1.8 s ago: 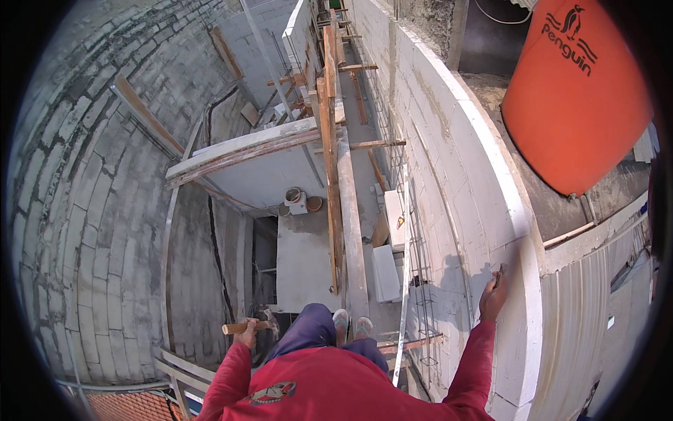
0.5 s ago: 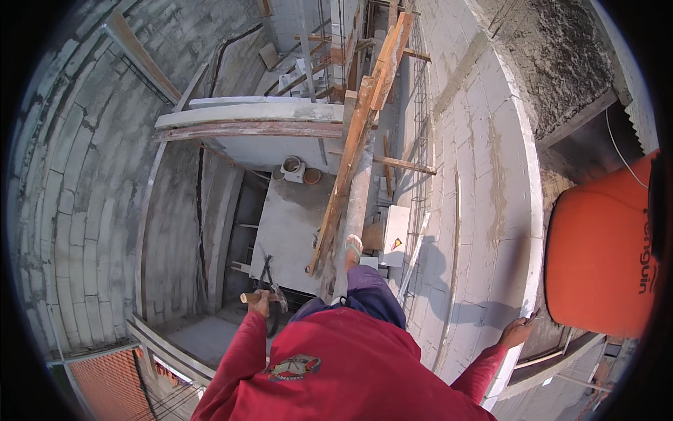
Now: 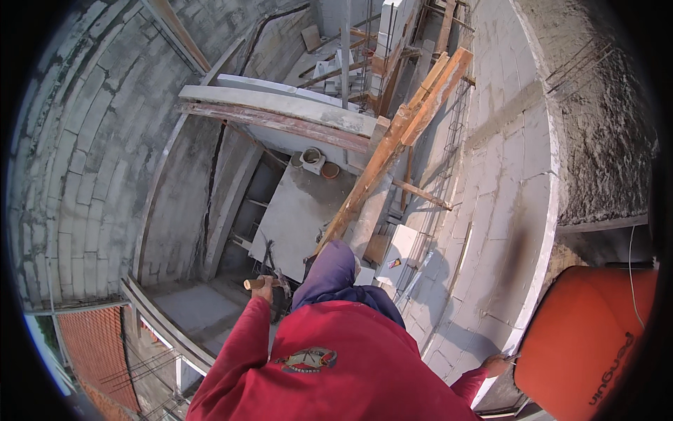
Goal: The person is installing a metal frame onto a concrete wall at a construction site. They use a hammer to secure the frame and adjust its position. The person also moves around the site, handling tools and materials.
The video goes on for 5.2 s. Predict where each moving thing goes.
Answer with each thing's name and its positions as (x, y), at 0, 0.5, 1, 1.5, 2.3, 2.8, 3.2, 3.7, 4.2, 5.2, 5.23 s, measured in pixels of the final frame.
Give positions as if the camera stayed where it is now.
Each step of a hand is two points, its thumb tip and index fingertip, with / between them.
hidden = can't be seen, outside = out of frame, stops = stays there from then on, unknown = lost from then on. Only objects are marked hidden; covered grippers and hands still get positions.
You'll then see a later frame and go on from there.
claw hammer with wooden handle: (266, 283) (287, 254) (291, 183) (289, 217) (296, 273) (250, 118) (261, 114) (258, 129) (206, 88) (179, 101) (178, 100)
bundle of dark tie wire: (277, 282) (294, 248) (301, 176) (295, 206) (276, 152) (265, 118) (269, 108) (260, 122) (214, 84) (187, 96) (185, 95)
steel pincers: (509, 359) (521, 320) (530, 270) (509, 151) (405, 49) (354, 25) (340, 8) (318, 3) (298, 7) (257, 19) (256, 19)
left hand: (270, 277)/(272, 280) (290, 253)/(293, 254) (296, 174)/(300, 180) (293, 207)/(296, 211) (300, 254)/(304, 257) (249, 113)/(254, 116) (260, 108)/(265, 111) (260, 122)/(263, 128) (206, 83)/(209, 86) (180, 97)/(183, 100) (179, 96)/(182, 98)
right hand: (506, 354)/(512, 357) (507, 356)/(510, 362) (543, 254)/(547, 254) (508, 135)/(507, 133) (398, 46)/(394, 46) (353, 26)/(349, 29) (336, 10)/(333, 13) (311, 4)/(310, 7) (293, 8)/(293, 10) (254, 20)/(254, 22) (253, 20)/(253, 23)

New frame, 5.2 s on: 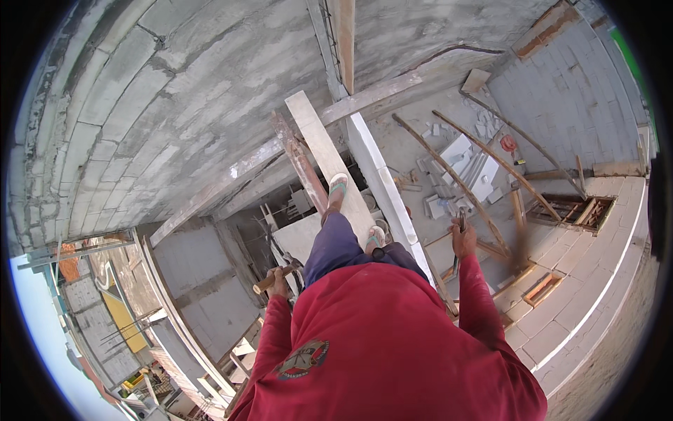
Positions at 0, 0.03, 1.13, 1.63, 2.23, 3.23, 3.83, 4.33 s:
claw hammer with wooden handle: (276, 277) (274, 271) (257, 177) (256, 212) (243, 173) (240, 119) (244, 79) (272, 85)
bundle of dark tie wire: (289, 272) (286, 266) (266, 168) (264, 193) (251, 161) (252, 117) (256, 87) (279, 82)
steel pincers: (461, 232) (460, 230) (424, 210) (430, 185) (413, 162) (379, 131) (335, 116) (324, 92)
left hand: (278, 269)/(281, 271) (277, 262)/(280, 264) (264, 170)/(265, 175) (267, 204)/(269, 208) (248, 165)/(249, 166) (246, 109)/(250, 117) (242, 70)/(250, 77) (268, 73)/(279, 82)
right hand: (457, 225)/(454, 221) (456, 225)/(453, 221) (419, 202)/(418, 201) (425, 183)/(424, 181) (408, 155)/(407, 154) (372, 130)/(371, 131) (328, 113)/(332, 121) (318, 85)/(322, 95)

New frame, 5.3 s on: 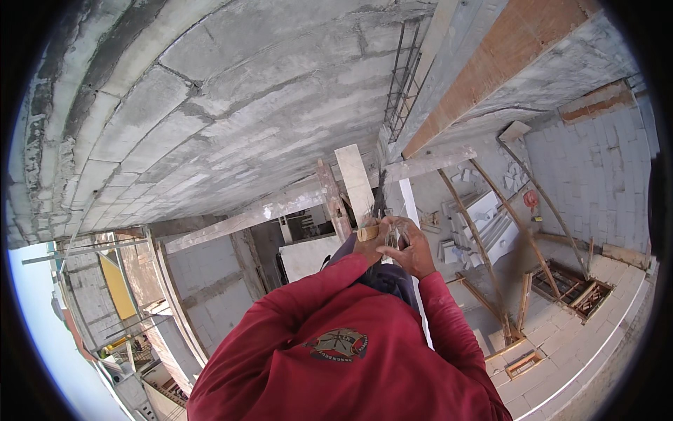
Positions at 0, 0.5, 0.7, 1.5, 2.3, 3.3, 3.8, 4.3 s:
claw hammer with wooden handle: (379, 229) (377, 237) (392, 236) (462, 246) (395, 198) (374, 191) stops
bundle of dark tie wire: (380, 205) (397, 209) (419, 212) (364, 196) (355, 182) (366, 185) (376, 174) (376, 174)
steel pincers: (401, 234) (393, 225) (406, 233) (446, 257) (382, 221) (380, 212) (385, 214) (389, 189)
left hand: (387, 227)/(387, 228) (381, 248)/(382, 235) (384, 247)/(385, 235) (327, 197)/(322, 203) (331, 195)/(328, 194) (342, 196)/(342, 199) (363, 190)/(363, 187) (361, 189)/(361, 187)
right hand: (379, 248)/(392, 219) (372, 248)/(380, 230) (380, 245)/(390, 232) (445, 247)/(445, 247) (402, 205)/(395, 203) (375, 204)/(375, 204) (384, 206)/(380, 209) (392, 189)/(393, 186)

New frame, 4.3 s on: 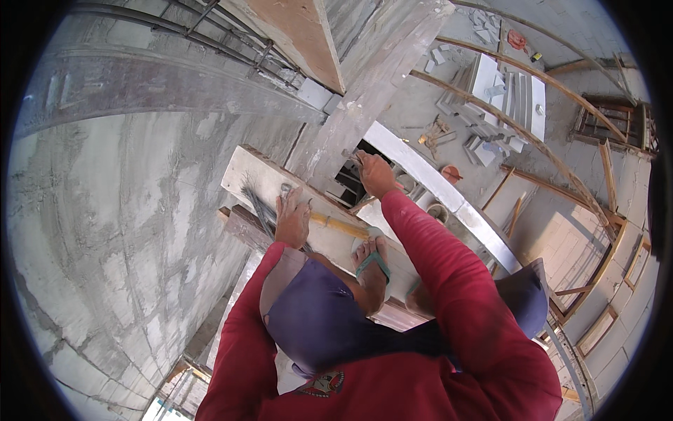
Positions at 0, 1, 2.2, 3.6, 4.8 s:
steel pincers: (357, 163) (346, 148) (378, 93) (380, 88) (380, 88)
left hand: (308, 209)/(306, 203) (307, 210)/(305, 205) (273, 201)/(266, 193) unknown
right hand: (361, 163)/(358, 156) (341, 160)/(351, 147) (373, 92)/(391, 78) outside unknown

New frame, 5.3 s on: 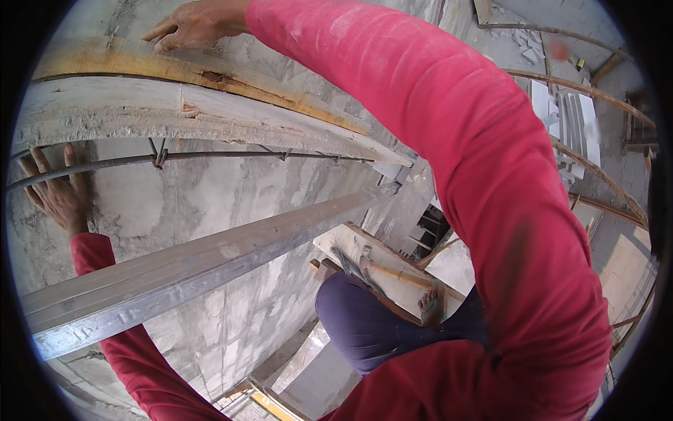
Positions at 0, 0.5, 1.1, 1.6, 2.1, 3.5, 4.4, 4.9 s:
left hand: (72, 148)/(32, 141) (73, 145)/(31, 140) (76, 158)/(43, 152) (86, 178)/(57, 174) (91, 165)/(53, 161) (77, 151)/(53, 146) (77, 143)/(36, 139) (37, 187)/(27, 154)
right hand: (153, 55)/(145, 44) (162, 43)/(144, 44) (165, 47)/(146, 45) (165, 49)/(152, 48) (163, 70)/(153, 43) (182, 67)/(161, 40) (178, 70)/(160, 39) (185, 58)/(170, 34)

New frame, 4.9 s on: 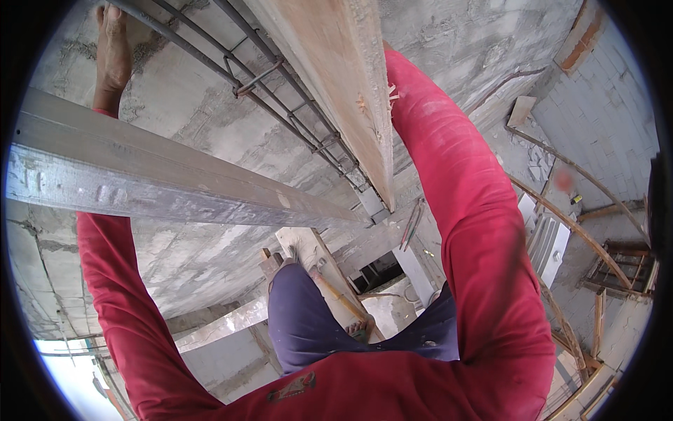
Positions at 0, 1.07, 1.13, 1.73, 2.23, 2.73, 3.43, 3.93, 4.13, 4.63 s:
right hand: (294, 18)/outside (285, 20)/outside (286, 21)/outside (285, 18)/outside (282, 26)/outside (280, 26)/outside (280, 26)/outside (287, 19)/outside stops

